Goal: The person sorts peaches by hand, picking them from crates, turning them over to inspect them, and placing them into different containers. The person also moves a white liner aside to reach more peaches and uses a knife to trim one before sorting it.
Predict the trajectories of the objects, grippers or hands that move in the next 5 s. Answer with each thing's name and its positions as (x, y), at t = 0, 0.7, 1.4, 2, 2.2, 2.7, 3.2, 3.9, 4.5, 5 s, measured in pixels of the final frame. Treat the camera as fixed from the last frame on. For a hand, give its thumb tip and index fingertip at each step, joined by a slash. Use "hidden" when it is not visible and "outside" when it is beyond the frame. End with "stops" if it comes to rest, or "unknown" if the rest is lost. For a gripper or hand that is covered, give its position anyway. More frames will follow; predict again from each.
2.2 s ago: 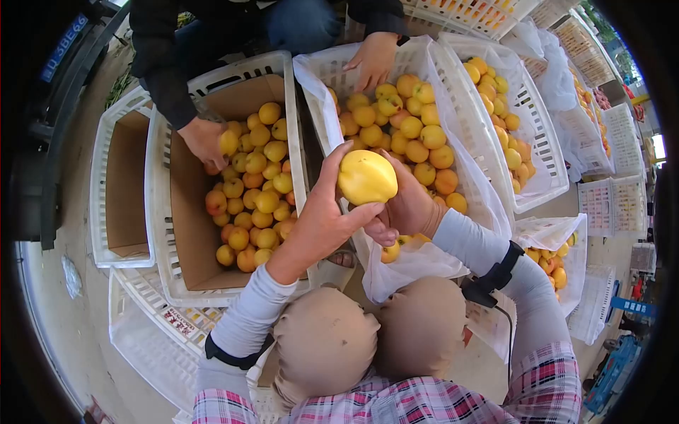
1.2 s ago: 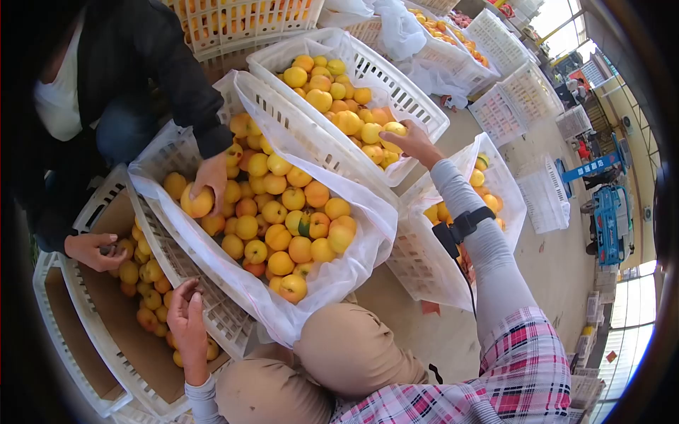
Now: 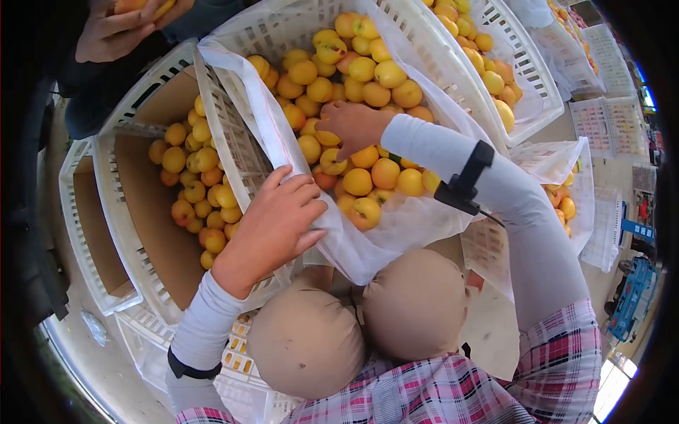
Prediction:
orange-yellow peach: (329, 134) (327, 140) (242, 152) (217, 170) (210, 171) (196, 227) hidden hidden hidden hidden
large yellow peach: hidden hidden (305, 103) (290, 120) (221, 214) (200, 250) hidden hidden hidden hidden
yellow peach: hidden hidden hidden hidden hidden (309, 148) (310, 137) (514, 56) (503, 68) hidden
white mesh crate liner: (377, 244) (384, 237) (389, 235) stops
left hand: (306, 240)/(323, 206) (306, 236)/(314, 206) (262, 184)/(231, 127) (180, 180)/(226, 149) (184, 186)/(223, 157) (182, 223)/(195, 222) (200, 251)/(205, 241) (234, 265)/(232, 254) (230, 263)/(231, 254) (330, 213)/(334, 179)
right hand: (338, 155)/(317, 127) (332, 154)/(323, 120) (315, 91)/(298, 90) (310, 70)/(264, 113) (225, 209)/(210, 157) (323, 147)/(316, 140) (315, 153)/(305, 117) (525, 51)/(502, 48) (497, 57)/(496, 57) (351, 86)/(354, 73)

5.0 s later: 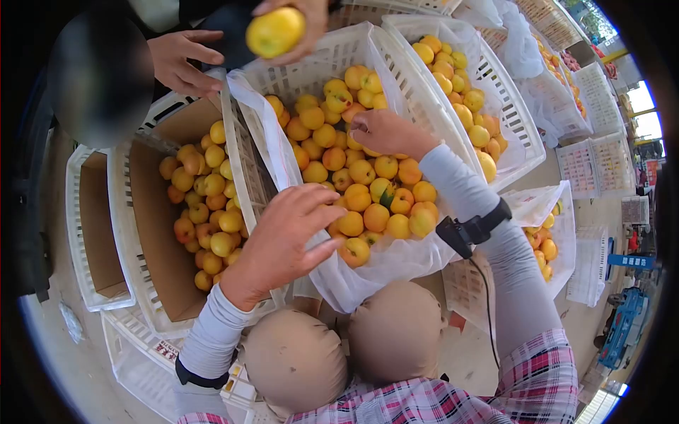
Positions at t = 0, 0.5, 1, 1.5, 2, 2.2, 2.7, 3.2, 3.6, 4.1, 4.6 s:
yellow peach with red patch: hidden hidden (347, 115) (338, 148) (222, 253) (214, 260) hidden hidden hidden hidden hidden
creased yellow peach: hidden hidden hidden hidden hidden hidden (309, 117) (301, 123) (207, 236) (215, 234) hidden
greenish-yellow peach: hidden hidden hidden hidden hidden hidden hidden hidden (325, 136) (324, 128) (282, 176)
left hand: (330, 242)/(337, 214) (296, 255)/(300, 227) (294, 250)/(299, 229) (298, 228)/(283, 184) (233, 259)/(215, 240) (226, 259)/(209, 240) (245, 252)/(240, 237) (243, 203)/(250, 184) (199, 223)/(204, 216) (204, 231)/(191, 211) (288, 206)/(249, 156)
right hand: (354, 137)/(358, 125) (340, 111)/(333, 89) (361, 108)/(342, 113) (358, 115)/(323, 150) (360, 172)/(368, 165) (350, 160)/(351, 147) (309, 131)/(310, 106) (318, 117)/(287, 125) (325, 142)/(331, 122) (318, 141)/(317, 113) (280, 157)/(255, 161)

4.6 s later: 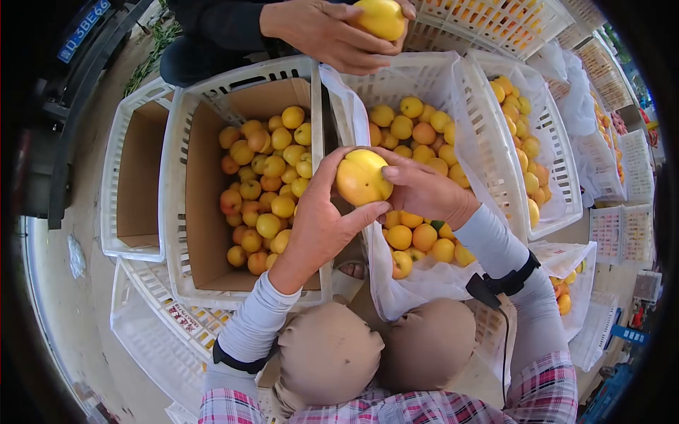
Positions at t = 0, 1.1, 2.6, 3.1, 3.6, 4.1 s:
greenish-yellow peach: (364, 177) (544, 185) (529, 183) stops
yellow blushed peach: hidden (479, 252) (479, 252) (479, 252) (479, 252) (463, 250)
left hand: (382, 208)/(353, 150) (364, 234)/(370, 212) (338, 220)/(344, 212) (343, 219)/(345, 211) (425, 237)/(437, 221) (382, 262)/(391, 252)
right hand: (388, 161)/(353, 156) (547, 187)/(554, 180) (580, 198)/(580, 199) (544, 223)/(545, 223) (546, 217)/(545, 215) (458, 262)/(467, 244)

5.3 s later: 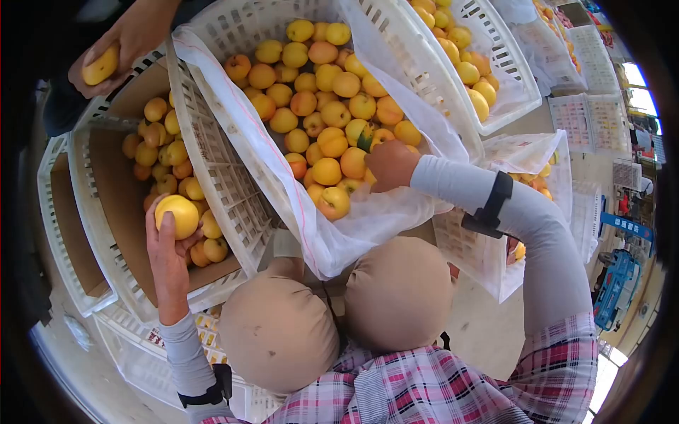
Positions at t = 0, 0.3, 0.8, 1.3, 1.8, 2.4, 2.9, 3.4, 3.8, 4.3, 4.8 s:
yellow blushed peach: (176, 216) (187, 235) hidden hidden hidden hidden hidden hidden hidden hidden hidden
golden peach: (373, 173) (373, 160) (292, 182) (236, 193) (252, 237) (189, 271) hidden hidden hidden hidden hidden
orange peach: hidden hidden hidden (395, 158) (277, 167) (199, 243) hidden hidden hidden hidden hidden
creased orange-yellow peach: hidden hidden hidden hidden hidden hidden (363, 131) (289, 158) (279, 153) (248, 135) (230, 125)
yellow peach with dark specks: hidden hidden hidden hidden hidden hidden hidden hidden (402, 133) (370, 126) (319, 127)
left hand: (164, 214)/(168, 194) (197, 245)/(183, 222) (309, 217)/(290, 143) (204, 174)/(235, 161) (230, 171)/(283, 170) (191, 242)/(189, 227) (184, 200)/(171, 168) (319, 182)/(279, 112) (304, 182)/(266, 121) (234, 142)/(250, 123) (199, 133)/(236, 113)
right hand: (379, 190)/(382, 166) (383, 178)/(366, 149) (326, 129)/(317, 178) (398, 172)/(402, 149) (291, 200)/(276, 109) (385, 160)/(379, 134) (374, 143)/(358, 121) (341, 118)/(336, 159) (407, 148)/(411, 124) (374, 132)/(376, 129) (332, 125)/(315, 114)

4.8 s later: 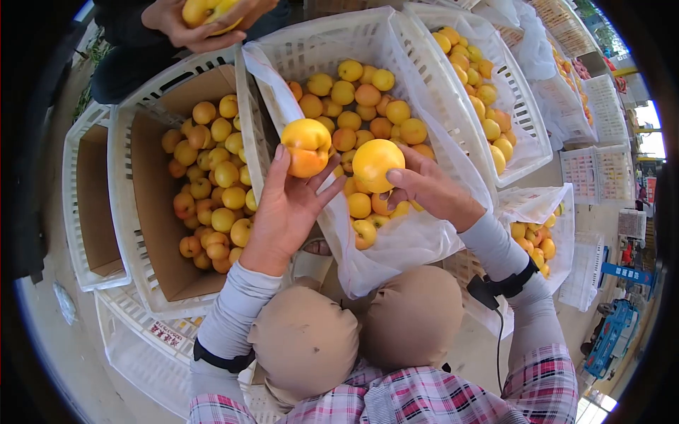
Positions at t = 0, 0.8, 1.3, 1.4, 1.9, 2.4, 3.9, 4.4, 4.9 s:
creased orange-yellow peach: (307, 147) (319, 153) (405, 140) (431, 160) (495, 180) (502, 132) hidden hidden hidden
yellow peach with dark specks: (379, 165) (316, 208) (331, 197) (332, 163) (504, 134) (489, 111) hidden hidden hidden
large golden peach: hidden hidden hidden hidden hidden hidden hidden (361, 163) (305, 179)
left hand: (280, 147)/(310, 138) (287, 148)/(333, 155) (327, 130)/(354, 148) (325, 107)/(342, 115) (518, 110)/(512, 103) (402, 109)/(406, 106) (251, 207)/(255, 194) (264, 191)/(276, 182) (314, 210)/(295, 146)
right hand: (394, 166)/(373, 153) (341, 171)/(339, 127) (410, 137)/(396, 120) (449, 123)/(417, 130) (514, 143)/(483, 135) (498, 112)/(497, 114) (367, 251)/(353, 232) (375, 139)/(350, 164) (331, 208)/(321, 147)

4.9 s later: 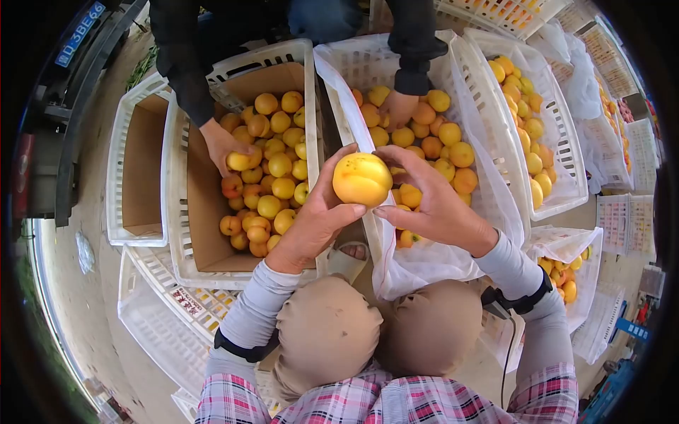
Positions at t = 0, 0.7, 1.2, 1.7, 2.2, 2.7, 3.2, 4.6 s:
large golden peach: (362, 180) (410, 172) (536, 160) (551, 129) (538, 130) hidden hidden hidden
left hand: (369, 208)/(357, 149) (412, 173)/(409, 144) (390, 189)/(391, 163) (382, 191)/(388, 182) (384, 197)/(389, 187) (397, 207)/(405, 191) (383, 236)/(387, 226) (361, 167)/(395, 178)
right hand: (383, 209)/(382, 154) (408, 201)/(432, 140) (558, 170)/(533, 153) (550, 128)/(550, 130) (565, 140)/(581, 134) (495, 169)/(482, 164) (426, 230)/(429, 210) (417, 187)/(411, 158)

